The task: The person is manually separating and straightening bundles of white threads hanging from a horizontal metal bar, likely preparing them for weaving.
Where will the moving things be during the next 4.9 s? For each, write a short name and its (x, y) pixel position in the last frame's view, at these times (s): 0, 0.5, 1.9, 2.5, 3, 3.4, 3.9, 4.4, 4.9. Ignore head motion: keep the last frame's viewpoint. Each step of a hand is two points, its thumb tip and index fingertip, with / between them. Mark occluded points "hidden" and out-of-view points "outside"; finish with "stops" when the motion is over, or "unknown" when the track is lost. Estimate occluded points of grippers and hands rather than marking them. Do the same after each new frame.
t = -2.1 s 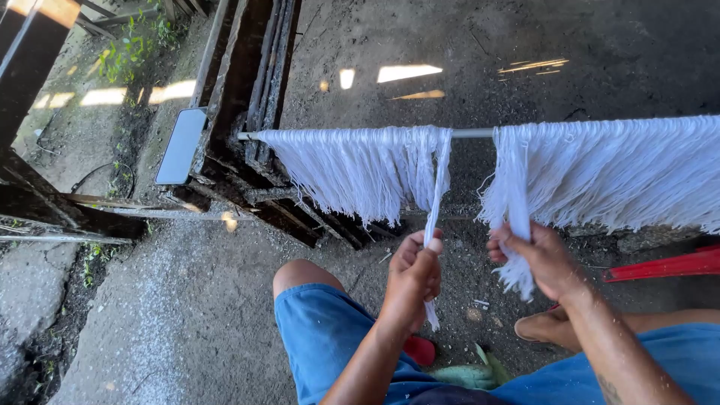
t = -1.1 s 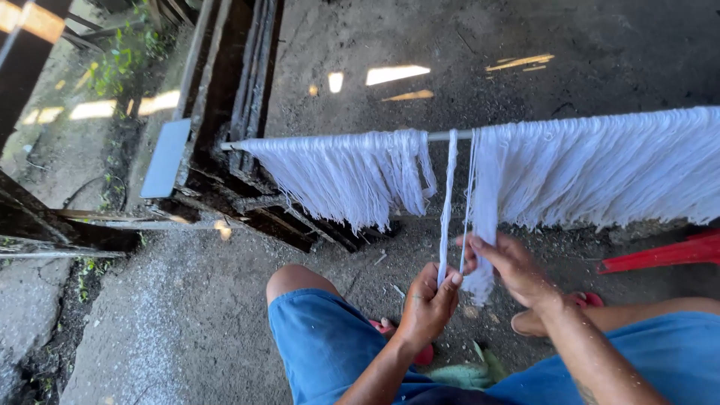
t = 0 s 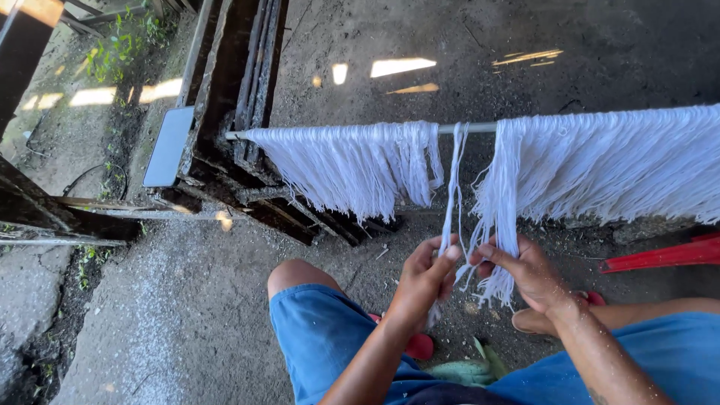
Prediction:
bundle of white threads: (498, 208) (504, 206) (482, 207) (478, 193) (489, 205) (492, 200) (500, 198) (491, 215) (504, 167)
short bunch of white threads: (351, 165) (351, 165) (351, 165) (351, 165) (351, 165) (351, 165) (351, 165) (351, 165) (334, 165)
left hand: (455, 249)/(455, 240) (459, 245)/(460, 253) (451, 261)/(452, 269) (463, 270)/(457, 278) (416, 238)/(419, 242) (432, 250)/(436, 244) (432, 246)/(444, 258) (471, 293)/(477, 314) (423, 152)/(418, 126)
right hand: (478, 247)/(484, 250) (499, 238)/(498, 248) (463, 242)/(461, 243) (478, 227)/(456, 218) (463, 229)/(459, 231) (469, 223)/(471, 230) (487, 219)/(485, 227) (474, 245)/(466, 252) (475, 214)/(469, 205)

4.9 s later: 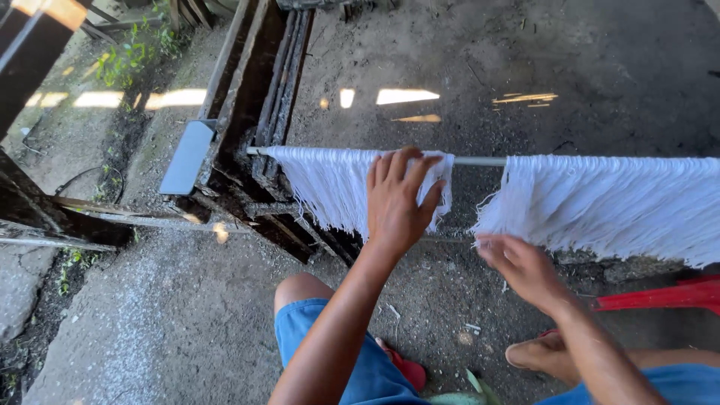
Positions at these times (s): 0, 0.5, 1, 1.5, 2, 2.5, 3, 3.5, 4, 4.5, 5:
bundle of white threads: (512, 202) (483, 206) (495, 248) (481, 241) (459, 230) (467, 228) (468, 241) (457, 240) (460, 237) (464, 244) (468, 237)
short bunch of white threads: (354, 189) (349, 188) (369, 193) stops
left hand: (440, 183)/(437, 158) (428, 181)/(433, 149) (453, 233)/(456, 215) (486, 270)/(480, 273) (442, 254)/(445, 260) (459, 274)/(471, 288) (493, 268)/(483, 273) (457, 276)/(455, 280) (450, 274)/(450, 277) (456, 287)/(455, 287) (456, 289)/(454, 293)
right hand: (483, 245)/(476, 236) (474, 230)/(464, 244) (494, 295)/(483, 308) (486, 266)/(479, 263) (491, 272)/(490, 278) (470, 250)/(476, 260) (471, 282)/(480, 284) (505, 257)/(520, 271) (492, 273)/(488, 278) (480, 266)/(454, 254) (467, 278)/(463, 287)

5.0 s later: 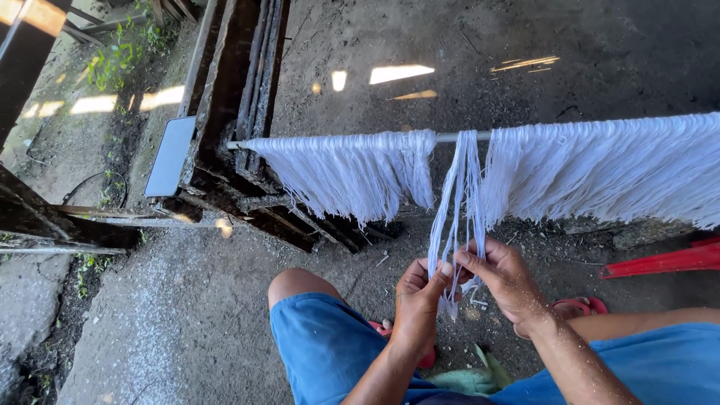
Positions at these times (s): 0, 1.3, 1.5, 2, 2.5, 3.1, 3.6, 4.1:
bundle of white threads: (458, 214) (448, 213) (455, 209) (472, 214) (465, 210) (464, 211) (459, 207) (461, 197)
left hand: (447, 267)/(446, 272) (439, 265)/(438, 281) (447, 275)/(446, 281) (401, 247)/(404, 252) (463, 241)/(456, 240) (439, 255)/(442, 266) (445, 248)/(445, 248) (422, 265)/(433, 268)
right hand: (458, 256)/(455, 265) (476, 224)/(483, 230) (466, 238)/(449, 234) (479, 246)/(475, 252) (462, 254)/(466, 249) (470, 239)/(466, 234) (455, 239)/(453, 242) (491, 223)/(480, 223)

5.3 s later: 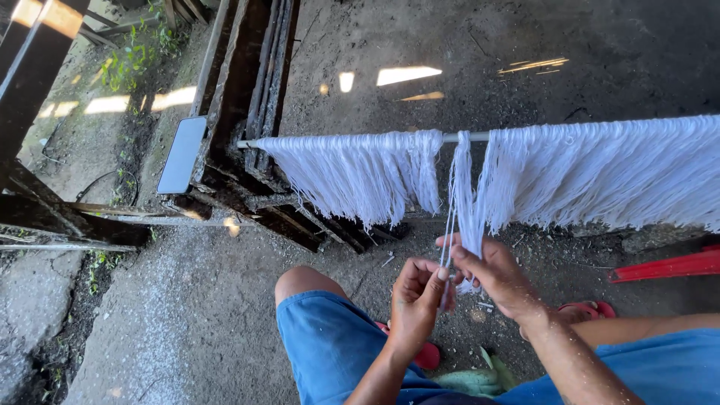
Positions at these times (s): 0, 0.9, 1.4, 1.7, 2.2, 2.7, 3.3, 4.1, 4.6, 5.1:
bundle of white threads: (465, 208) (494, 180) (454, 172) (454, 176) (488, 181) (467, 183) (446, 177) (454, 194) (448, 196) (443, 198)
short bunch of white threads: (358, 174) (358, 174) (340, 170) (346, 172) (349, 176) (353, 180) stops
left hand: (444, 272)/(441, 278) (410, 181)/(413, 166) (421, 147)/(420, 131) (447, 146)/(420, 133) (426, 160)/(422, 131) (474, 193)/(455, 189) (465, 208)/(457, 202) (485, 226)/(485, 235) (478, 230)/(458, 242) (474, 241)/(461, 251)
right hand: (454, 253)/(439, 245) (476, 254)/(469, 249) (478, 143)/(474, 138) (470, 155)/(467, 147) (497, 155)/(495, 159) (467, 186)/(460, 209) (469, 168)/(490, 197) (486, 188)/(492, 194) (482, 157)/(491, 163) (501, 129)/(507, 153)

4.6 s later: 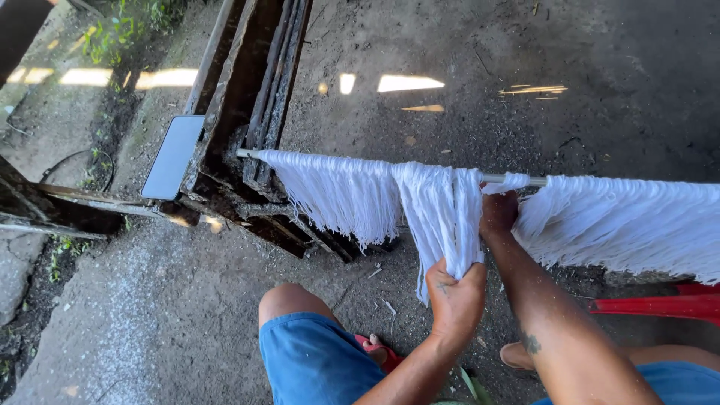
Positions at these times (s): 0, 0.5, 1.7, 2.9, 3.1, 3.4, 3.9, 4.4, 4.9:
bundle of white threads: (450, 225) (445, 227) (493, 249) (488, 234) (481, 233) (475, 238) (492, 234) (486, 235) (481, 241)
left hand: (481, 268)/(461, 280) (477, 281)/(464, 291) (479, 260)/(478, 268) (489, 276)/(499, 307) (472, 274)/(487, 298) (489, 260)/(483, 288) (500, 261)/(497, 260) (485, 249)/(479, 246) (493, 261)/(484, 259)
right hand: (483, 184)/(490, 190) (505, 158)/(508, 182) (516, 269)/(500, 256) (490, 232)/(487, 241) (484, 230)/(482, 237) (502, 244)/(498, 254) (515, 277)/(503, 266) (544, 249)/(535, 253) (485, 254)/(484, 259)

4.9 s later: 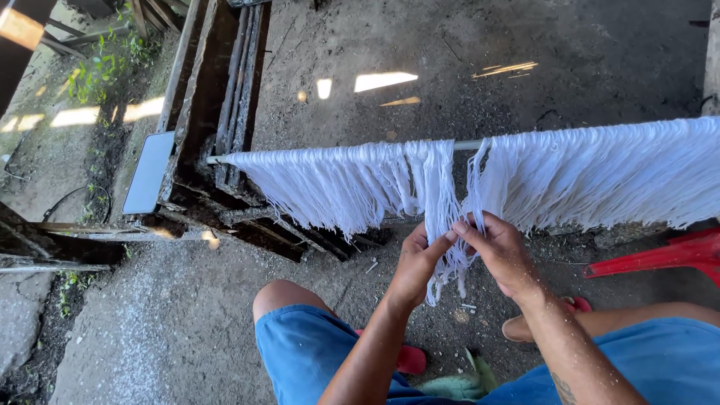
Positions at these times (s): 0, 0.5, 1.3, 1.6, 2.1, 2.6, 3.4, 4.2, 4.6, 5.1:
bundle of white threads: (444, 208) (444, 208) (435, 205) (435, 203) (436, 206) (437, 206) (423, 210) (448, 216) (432, 218) (441, 222)
left hand: (460, 226)/(454, 226) (456, 237)/(453, 231) (431, 229)/(428, 245) (435, 231)/(441, 243) (428, 230)/(426, 243) (436, 244)/(445, 260) (424, 230)/(441, 251) (484, 249)/(478, 253) (447, 251)/(452, 256) (455, 259)/(448, 268)
right hand: (455, 223)/(457, 228) (452, 225)/(453, 235) (446, 242)/(445, 257) (458, 213)/(476, 193) (447, 231)/(447, 256) (435, 222)/(437, 232) (466, 200)/(469, 207) (472, 250)/(468, 244) (496, 240)/(490, 243) (474, 230)/(470, 237)

